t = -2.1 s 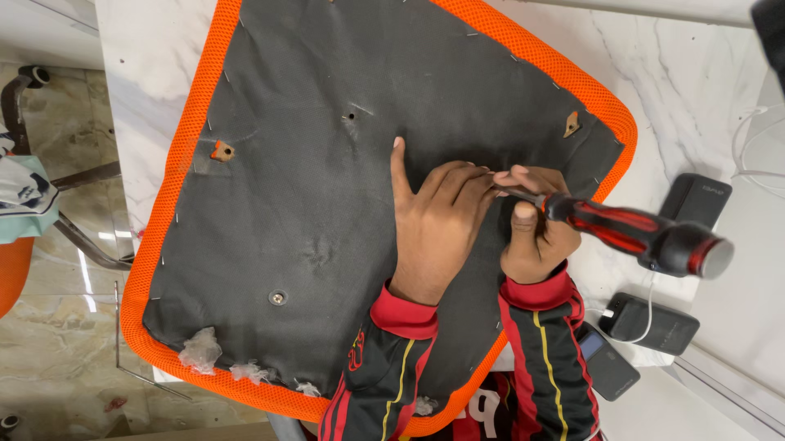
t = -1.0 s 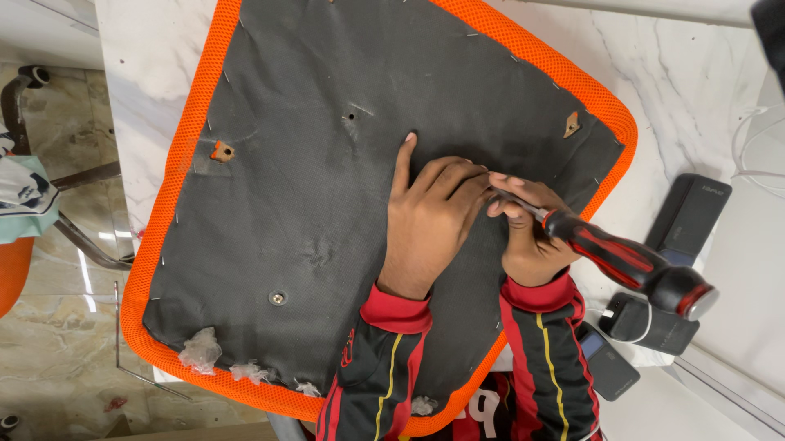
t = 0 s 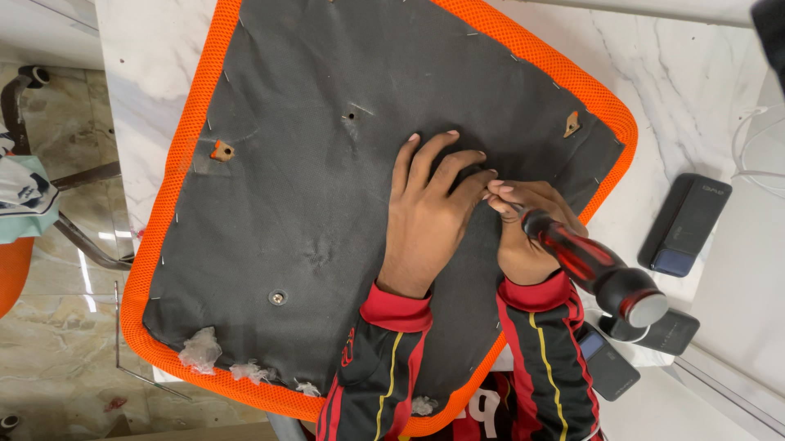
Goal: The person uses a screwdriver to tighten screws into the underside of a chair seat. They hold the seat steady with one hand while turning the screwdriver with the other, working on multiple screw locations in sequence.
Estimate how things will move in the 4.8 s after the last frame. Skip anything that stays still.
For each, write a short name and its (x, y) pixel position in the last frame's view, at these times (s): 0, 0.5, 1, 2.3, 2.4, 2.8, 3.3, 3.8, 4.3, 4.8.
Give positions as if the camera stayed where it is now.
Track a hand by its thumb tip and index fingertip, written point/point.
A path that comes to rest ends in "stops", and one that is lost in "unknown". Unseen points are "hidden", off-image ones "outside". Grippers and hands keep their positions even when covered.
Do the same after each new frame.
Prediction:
red and black screwdriver: (557, 239) (559, 239) (555, 228) (581, 228) (586, 218) (567, 235) (582, 210) (544, 238) (569, 226) (588, 216)
right hand: (496, 192)/(506, 186) (499, 197)/(503, 185) (489, 195)/(512, 182) (509, 189)/(506, 183) (499, 186)/(510, 183) (497, 193)/(495, 182) (504, 189)/(508, 169) (479, 193)/(496, 183) (487, 192)/(500, 183) (493, 186)/(509, 179)

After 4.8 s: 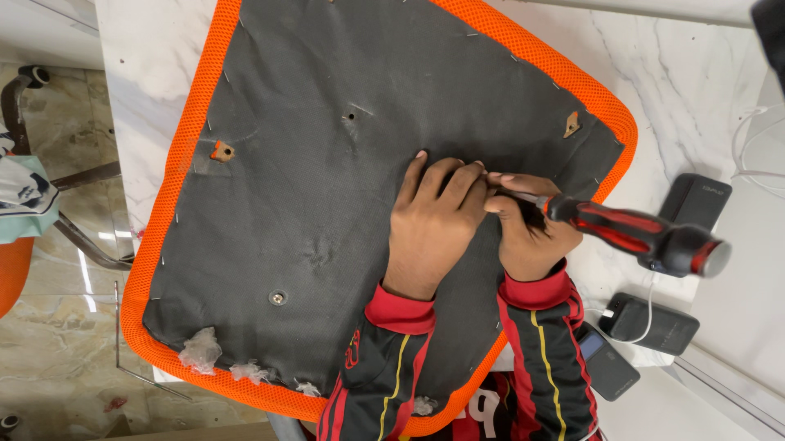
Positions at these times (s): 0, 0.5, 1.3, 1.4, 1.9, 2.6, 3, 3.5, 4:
red and black screwdriver: (586, 217) (578, 201) (581, 200) (576, 204) (570, 211) (534, 214) (501, 203) (513, 207) (571, 197)
right hand: (491, 188)/(507, 180) (507, 184)/(516, 186) (511, 184)/(511, 166) (515, 184)/(510, 179) (501, 183)/(500, 181) (495, 188)/(495, 185) (484, 190)/(493, 175) (487, 197)/(490, 176) (495, 182)/(510, 181)

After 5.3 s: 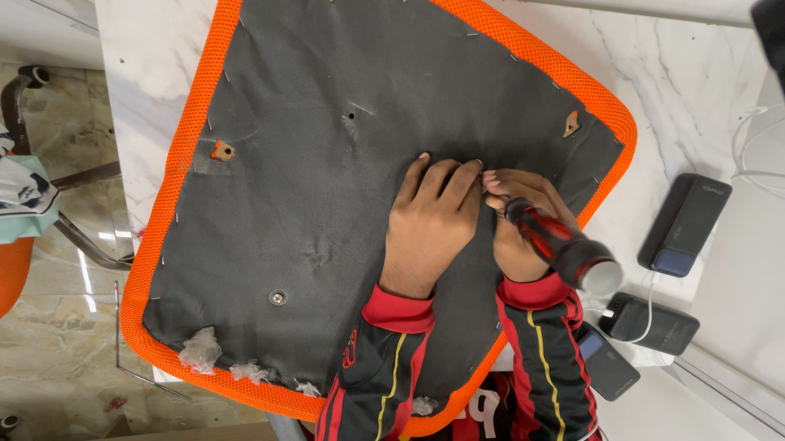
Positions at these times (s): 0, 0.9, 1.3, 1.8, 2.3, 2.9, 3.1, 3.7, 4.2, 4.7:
red and black screwdriver: (535, 224) (574, 118) (510, 54) (506, 52) (522, 82) (600, 216) (590, 224) (554, 235) (542, 226) (541, 167)
left hand: (473, 185)/(470, 179) (478, 184)/(476, 172) (484, 185)/(479, 178) (481, 188)/(481, 186) (488, 193)/(487, 186) (479, 182)/(475, 172) stops
right hand: (494, 186)/(496, 182) (489, 175)/(510, 183) (496, 173)/(499, 166) (488, 172)/(504, 153) (498, 200)/(503, 158) (502, 182)/(512, 184) (502, 184)/(510, 186) (491, 187)/(495, 188) (488, 184)/(492, 185) (484, 182)/(509, 193)

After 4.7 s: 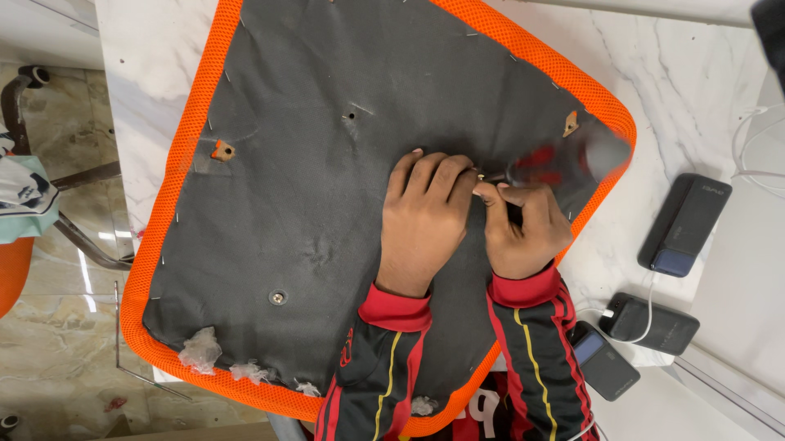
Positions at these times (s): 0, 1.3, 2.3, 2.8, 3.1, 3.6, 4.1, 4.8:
red and black screwdriver: (537, 167) hidden hidden hidden hidden hidden hidden (417, 28)
orange-edged chair seat with black underside: (356, 208) (356, 208) (352, 210) (252, 210) (217, 211) (230, 230) stops
left hand: (471, 182)/(470, 172) (474, 172)/(467, 142) (505, 223)/(490, 131) (422, 229)/(397, 132) (421, 192)/(377, 116) (429, 174)/(420, 106) (452, 151)/(435, 78) (450, 155)/(430, 81)
right hand: (481, 182)/(505, 193) (482, 174)/(493, 187) (500, 164)/(586, 99) (454, 211)/(503, 154) (494, 188)/(492, 183) (473, 120)/(489, 92) (456, 78)/(483, 10) (447, 67)/(461, 27)

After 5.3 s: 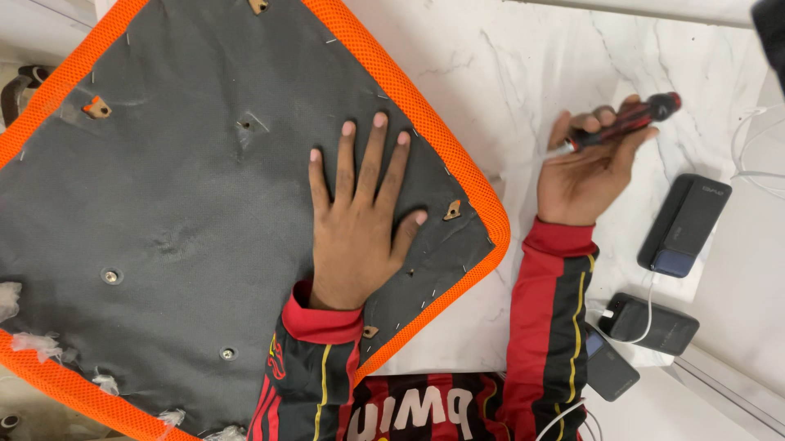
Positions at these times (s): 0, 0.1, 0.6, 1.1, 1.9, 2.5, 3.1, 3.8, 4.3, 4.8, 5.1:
red and black screwdriver: (591, 138) (602, 165) (617, 242) (519, 211) (558, 248) (529, 247) (591, 258) (544, 255) (523, 277) (517, 252) (508, 249)
orange-edged chair seat with black underside: (221, 211) (221, 211) (221, 211) (221, 211) (221, 211) (221, 211) (314, 211) (324, 215) stops
small metal screw: (368, 232) (368, 232) (368, 232) (368, 232) (368, 232) (368, 232) (368, 232) (450, 243) (449, 245) hidden hidden
left hand: (426, 208)/(402, 138) (444, 227)/(412, 151) (405, 235)/(436, 191) (355, 179)/(319, 125) unknown
right hand: (656, 131)/(630, 104) (671, 154)/(643, 122) (681, 254)/(651, 220) (512, 205)/(491, 209) (566, 260)/(539, 235) (494, 251)/(493, 239) (558, 221)/(567, 249) (518, 246)/(509, 258) (489, 282)/(490, 266) (499, 271)/(495, 252) (496, 278)/(482, 243)

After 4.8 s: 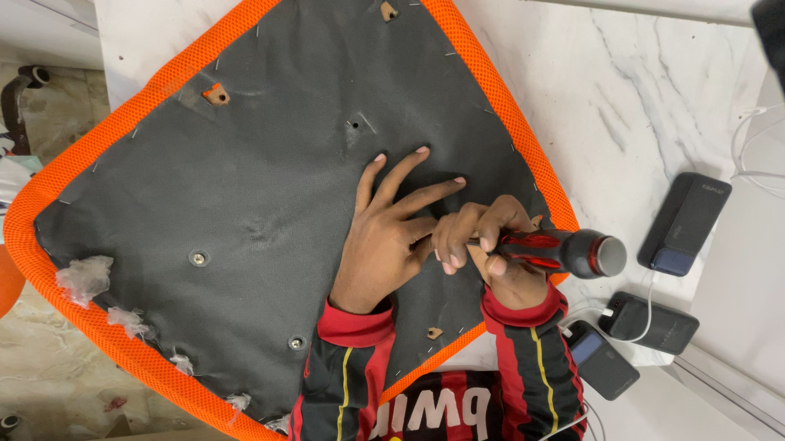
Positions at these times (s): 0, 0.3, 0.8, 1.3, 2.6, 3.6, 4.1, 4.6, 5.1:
red and black screwdriver: (513, 246) (504, 242) (494, 258) (483, 265) (499, 228) (490, 243) (485, 240) (489, 238) (488, 254)
left hand: (449, 238)/(440, 241) (446, 237)/(436, 241) (433, 237)/(439, 245) (436, 238)/(439, 240) (433, 231)/(439, 231) (425, 219)/(442, 219) (435, 236)/(444, 233) stops
right hand: (496, 265)/(490, 246) (492, 271)/(478, 237) (484, 262)/(462, 260) (483, 271)/(448, 248) (460, 225)/(458, 223) (451, 235)/(448, 236) (445, 238)/(451, 237) (447, 242)/(451, 225) (448, 254)/(453, 240)

